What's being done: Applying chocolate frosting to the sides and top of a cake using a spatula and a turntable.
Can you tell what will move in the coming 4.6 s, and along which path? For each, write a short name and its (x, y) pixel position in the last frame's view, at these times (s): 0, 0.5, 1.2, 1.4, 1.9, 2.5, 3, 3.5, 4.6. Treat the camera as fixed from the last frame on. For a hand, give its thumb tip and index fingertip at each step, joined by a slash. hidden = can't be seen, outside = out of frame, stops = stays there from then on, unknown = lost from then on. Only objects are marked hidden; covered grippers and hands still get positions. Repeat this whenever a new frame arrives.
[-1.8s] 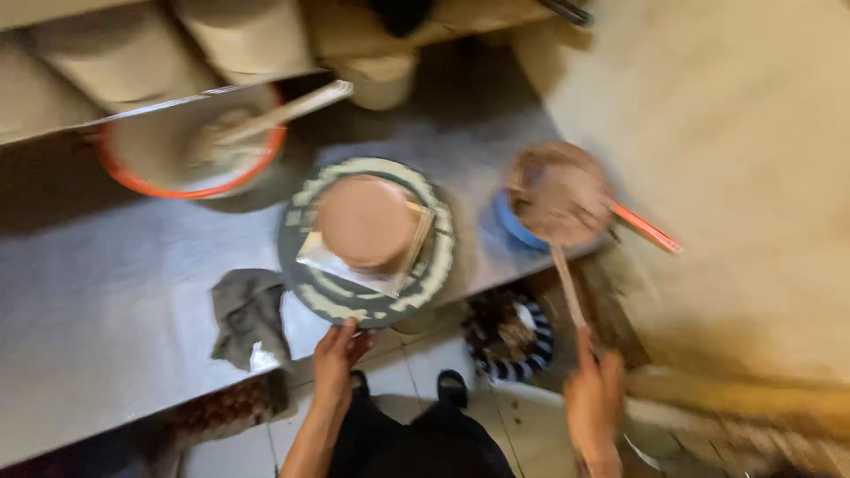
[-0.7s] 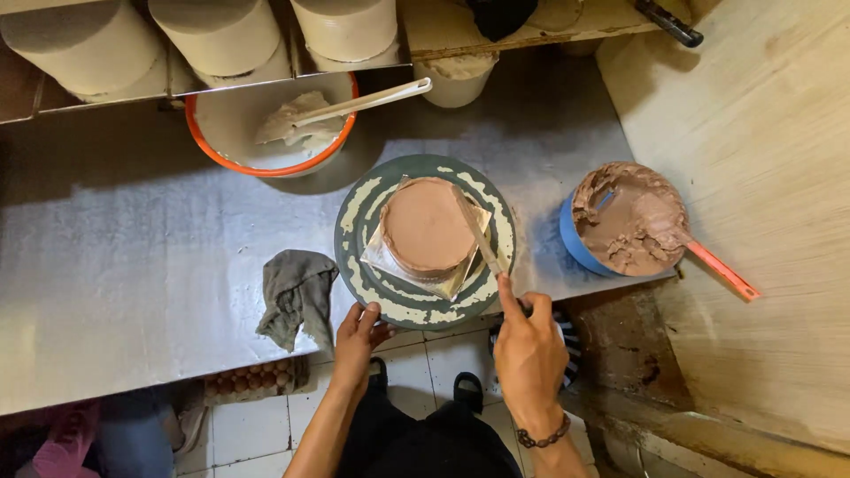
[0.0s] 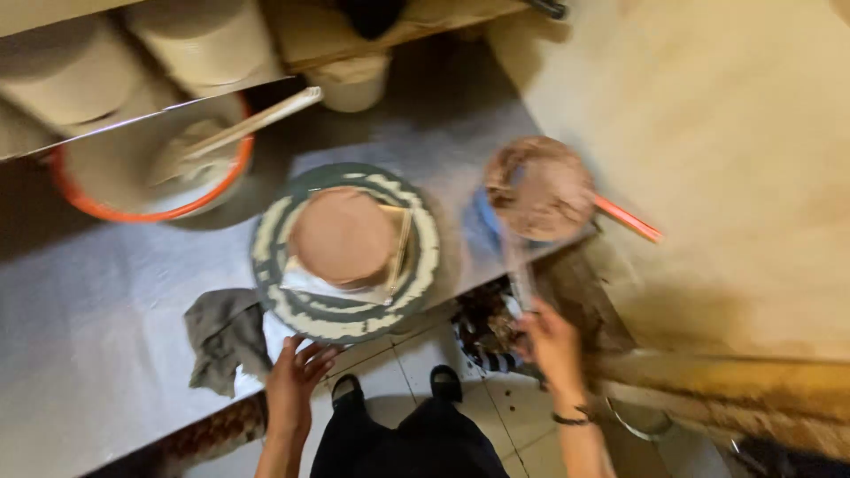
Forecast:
long metal icing spatula with black handle: (522, 285) (551, 273) (443, 256) (430, 254) (403, 260) (547, 278) (524, 267) (479, 266) (399, 257)
worn green cake turntable: (345, 254) (326, 251) (357, 252) (357, 251) (354, 249) (342, 252) (332, 253) (358, 250) (356, 250)
chocolate-frosted cake on square gold board: (343, 238) (322, 236) (356, 235) (356, 235) (352, 232) (341, 235) (325, 238) (355, 233) (354, 231)
left hand: (284, 342)/(306, 333) (291, 337)/(313, 333) (298, 326)/(299, 306) (300, 325)/(302, 306) (306, 327)/(310, 311) (277, 354)/(285, 343) (307, 341)/(320, 337) (295, 317)/(296, 299) (310, 328)/(317, 312)
right hand: (529, 318)/(529, 294) (566, 337)/(560, 291) (475, 325)/(460, 281) (463, 323)/(448, 277) (438, 328)/(420, 281) (540, 315)/(544, 293) (532, 333)/(529, 282) (501, 341)/(496, 296) (428, 331)/(415, 284)

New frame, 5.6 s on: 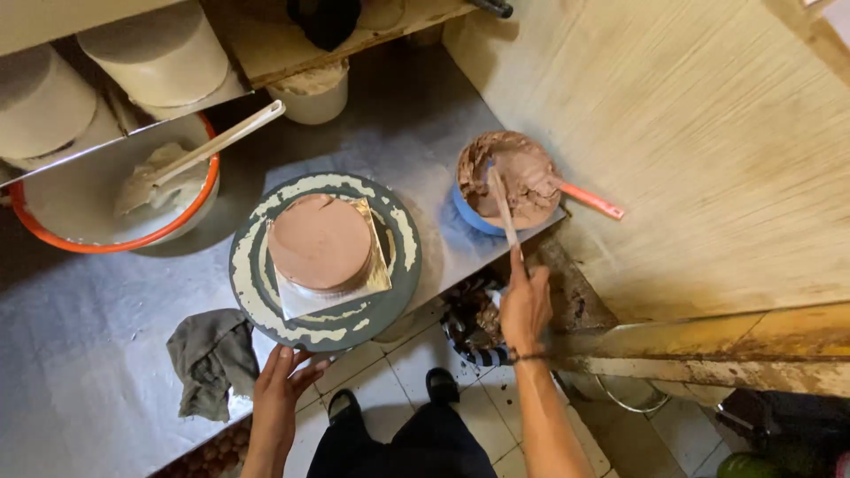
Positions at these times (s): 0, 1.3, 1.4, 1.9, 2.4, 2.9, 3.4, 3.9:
long metal icing spatula with black handle: (510, 231) (385, 266) (377, 269) (343, 282) (511, 287) (504, 268) (440, 279) (383, 266)
worn green cake turntable: (325, 263) (344, 261) (344, 261) (339, 262) (340, 265) (324, 264) (340, 265) (335, 263)
chocolate-frosted cake on square gold board: (320, 244) (343, 240) (342, 240) (339, 241) (338, 245) (320, 243) (340, 247) (335, 247)
left hand: (283, 351)/(299, 335) (286, 335)/(291, 318) (288, 337)/(293, 320) (291, 342)/(294, 324) (263, 357)/(282, 346) (292, 348)/(306, 339) (281, 331)/(285, 317) (288, 333)/(296, 320)
right hand: (515, 286)/(516, 248) (436, 325)/(424, 283) (432, 327)/(419, 285) (404, 344)/(386, 301) (516, 320)/(518, 300) (513, 337)/(510, 289) (469, 330)/(462, 288) (435, 326)/(423, 285)

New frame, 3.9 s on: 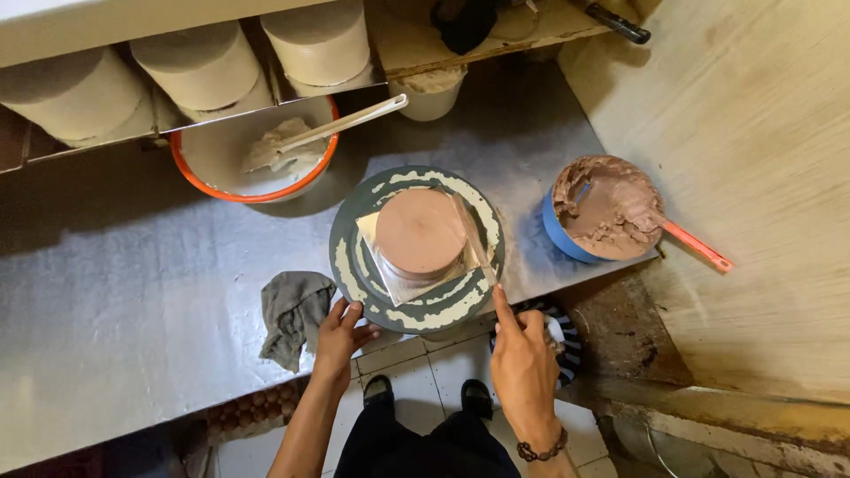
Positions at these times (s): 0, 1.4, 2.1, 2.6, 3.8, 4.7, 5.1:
long metal icing spatula with black handle: (483, 262) (590, 243) (534, 295) (529, 263) stops
worn green cake turntable: (417, 250) (419, 261) (419, 261) (419, 261) (399, 264) (397, 260) (392, 262)
chocolate-frosted cake on square gold board: (420, 234) (422, 244) (422, 244) (422, 244) (402, 247) stops
grey cloth: (295, 316) (295, 316) (314, 325) (440, 401) hidden hidden hidden
left hand: (356, 306)/(363, 296) (337, 337)/(355, 332) (336, 370)/(332, 353) (419, 413)/(424, 405) (359, 294)/(326, 281) (410, 338)/(422, 341) (377, 310)/(370, 308)
right hand: (502, 332)/(498, 288) (568, 304)/(581, 273) (537, 346)/(541, 315) (452, 391)/(437, 376) (455, 320)/(447, 308) (431, 338)/(421, 298) (430, 328)/(429, 292)

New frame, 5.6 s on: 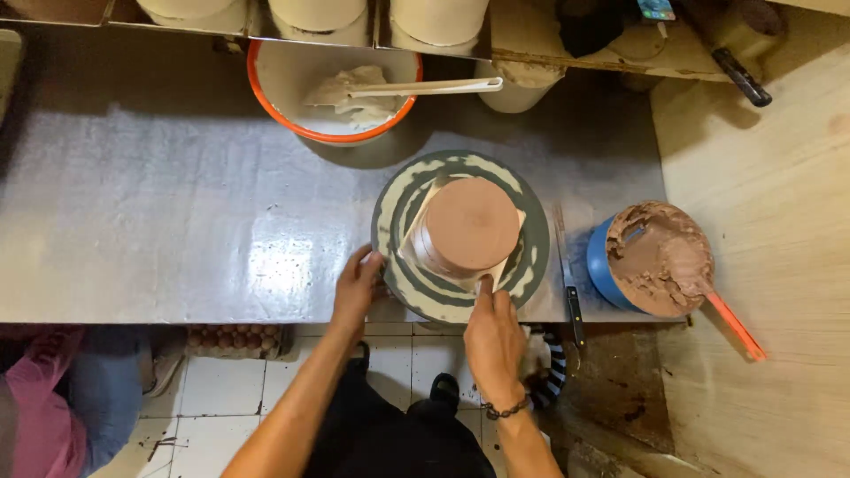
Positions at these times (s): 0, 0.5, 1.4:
left hand: (376, 257)/(377, 246) (433, 317)/(436, 304) (424, 309)/(423, 299)
right hand: (483, 313)/(489, 277) (439, 318)/(448, 281) (428, 310)/(438, 279)

